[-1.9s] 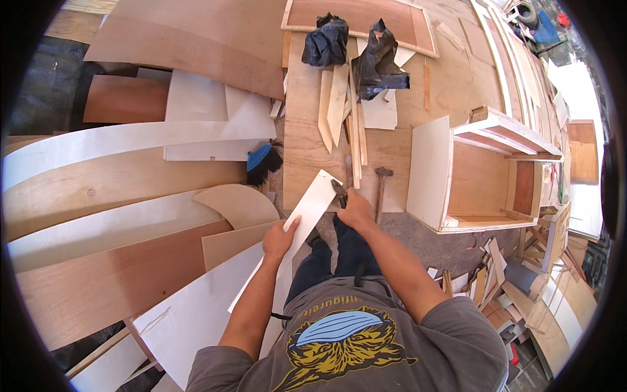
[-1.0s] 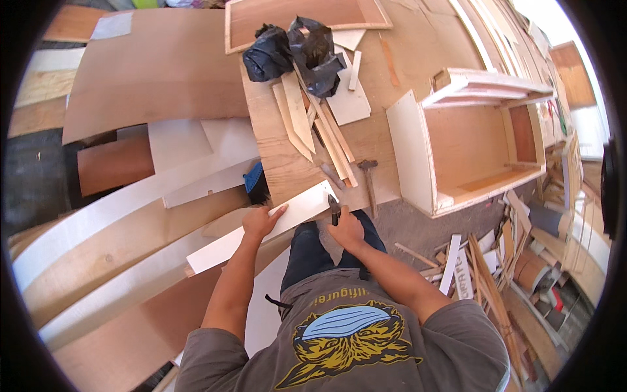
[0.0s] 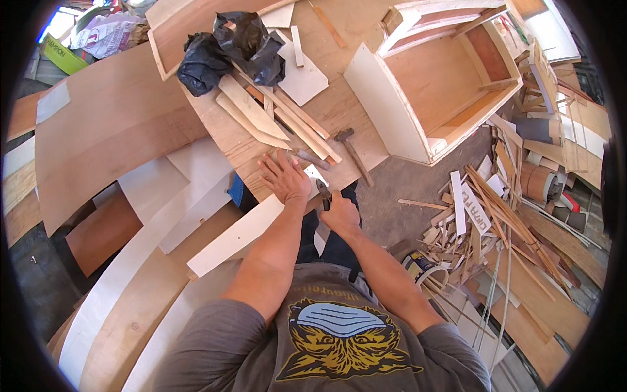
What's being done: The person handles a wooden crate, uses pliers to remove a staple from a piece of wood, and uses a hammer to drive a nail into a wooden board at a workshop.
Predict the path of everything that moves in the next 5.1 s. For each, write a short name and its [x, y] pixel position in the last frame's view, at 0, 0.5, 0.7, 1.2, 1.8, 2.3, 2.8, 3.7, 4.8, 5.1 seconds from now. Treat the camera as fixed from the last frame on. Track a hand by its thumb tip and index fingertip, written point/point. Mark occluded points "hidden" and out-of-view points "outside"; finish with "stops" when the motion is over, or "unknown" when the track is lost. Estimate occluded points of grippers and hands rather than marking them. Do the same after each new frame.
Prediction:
black-handled pliers: [324, 194] [324, 194] [324, 192] [322, 193] [321, 192] [322, 192] [325, 191] [324, 151] [320, 186] [319, 181]
left hand: [293, 161]/[276, 150] [294, 160]/[276, 150] [295, 160]/[278, 149] [302, 171]/[291, 155] [300, 173]/[292, 155] [300, 172]/[292, 155] [302, 173]/[294, 155] [302, 172]/[295, 156] [300, 173]/[291, 165] [302, 171]/[290, 164]
right hand: [327, 212]/[336, 201] [328, 213]/[338, 197] [325, 209]/[339, 194] [326, 209]/[334, 199] [327, 208]/[332, 199] [329, 208]/[335, 199] [332, 208]/[336, 198] [326, 156]/[329, 157] [329, 201]/[328, 169] [332, 198]/[331, 178]

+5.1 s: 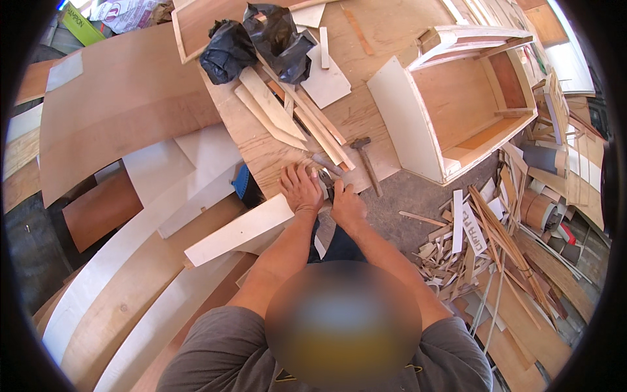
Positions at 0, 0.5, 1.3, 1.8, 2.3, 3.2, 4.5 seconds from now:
black-handled pliers: [328, 185] [327, 185] [327, 185] [328, 186] [328, 189] [325, 185] [349, 140]
right hand: [339, 204]/[341, 184] [337, 202]/[341, 190] [336, 205]/[343, 180] [330, 194]/[342, 186] [329, 191]/[341, 184] [326, 207]/[338, 189] [347, 158]/[359, 143]

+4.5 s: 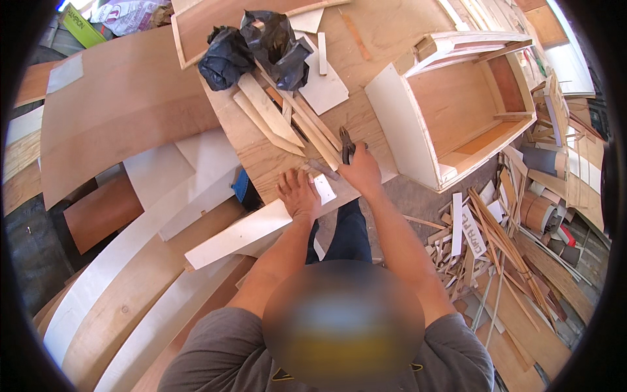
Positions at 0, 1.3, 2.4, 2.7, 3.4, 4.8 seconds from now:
long white-faced wooden board: [259, 222] [269, 217] [226, 329] [234, 281] [305, 223] [345, 175]
left hand: [310, 180]/[302, 170] [278, 193]/[284, 162] [202, 346]/[257, 276] [227, 319]/[233, 241] [309, 183]/[308, 162] [352, 167]/[324, 172]
right hand: [345, 164]/[357, 149] [306, 207]/[312, 172] [260, 327]/[234, 336] [267, 300]/[264, 286] [361, 182]/[363, 147] [402, 122]/[383, 114]

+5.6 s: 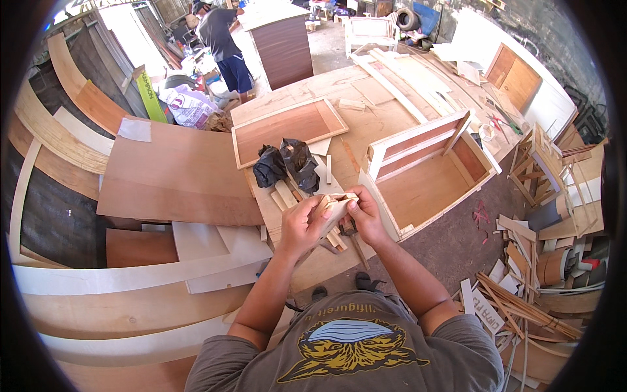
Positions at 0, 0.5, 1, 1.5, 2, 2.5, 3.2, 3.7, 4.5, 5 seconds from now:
long white-faced wooden board: [330, 216] [327, 217] [325, 219] [309, 208] [301, 227] [341, 224] [383, 232] [426, 266] [433, 259] [431, 250]
left hand: [328, 208]/[324, 199] [321, 208]/[318, 200] [322, 213]/[322, 202] [311, 196]/[304, 184] [306, 185]/[290, 168] [329, 178]/[345, 182] [284, 184]/[298, 175] [315, 220]/[320, 218] [313, 211]/[321, 210] [308, 211]/[324, 200]
right hand: [348, 199]/[345, 195] [340, 208]/[336, 201] [339, 206]/[333, 200] [301, 245]/[315, 212] [308, 216]/[329, 201] [344, 212]/[363, 198] [470, 302]/[492, 300] [502, 304]/[514, 287] [510, 284]/[505, 282] [504, 266]/[511, 255]

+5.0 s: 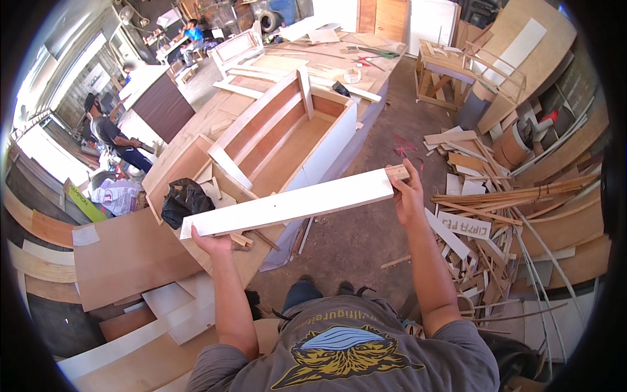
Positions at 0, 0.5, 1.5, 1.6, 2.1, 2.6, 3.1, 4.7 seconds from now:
long white-faced wooden board: [296, 204] [274, 167] [257, 118] [260, 116] [260, 117] [260, 119] [247, 143] [240, 218]
left hand: [190, 226]/[202, 213] [188, 210]/[196, 200] [209, 164]/[210, 161] [212, 160]/[212, 158] [221, 154]/[222, 154] [230, 139]/[234, 144] [214, 174]/[208, 173] [228, 212]/[235, 211]
right hand: [396, 174]/[403, 160] [362, 129]/[367, 116] [310, 75]/[311, 70] [311, 75]/[312, 71] [305, 78]/[312, 71] [311, 71]/[318, 65] [306, 72]/[305, 79] [287, 135]/[291, 128]

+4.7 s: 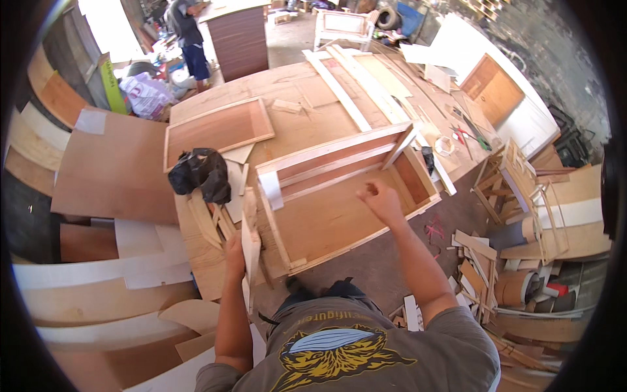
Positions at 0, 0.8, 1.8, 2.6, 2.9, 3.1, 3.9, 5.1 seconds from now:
long white-faced wooden board: [251, 245] [263, 247] [258, 256] [271, 246] [279, 235] [283, 238] [282, 235] [287, 93]
open wooden crate with white sides: [343, 198] [341, 201] [336, 188] [304, 160] [306, 151] [310, 151] [326, 152] [363, 146]
left hand: [241, 233]/[250, 232] [259, 228]/[260, 239] [257, 235]/[252, 247] [259, 231]/[258, 240] [263, 222]/[263, 230] [270, 223]/[268, 233] [272, 219]/[268, 227] [316, 94]/[307, 90]
right hand: [355, 195]/[362, 185] [410, 174]/[418, 174] [404, 143]/[411, 142] [331, 103]/[337, 102] [332, 95]/[341, 97] [334, 94]/[344, 96] [366, 94]/[367, 90] [412, 203]/[421, 199]

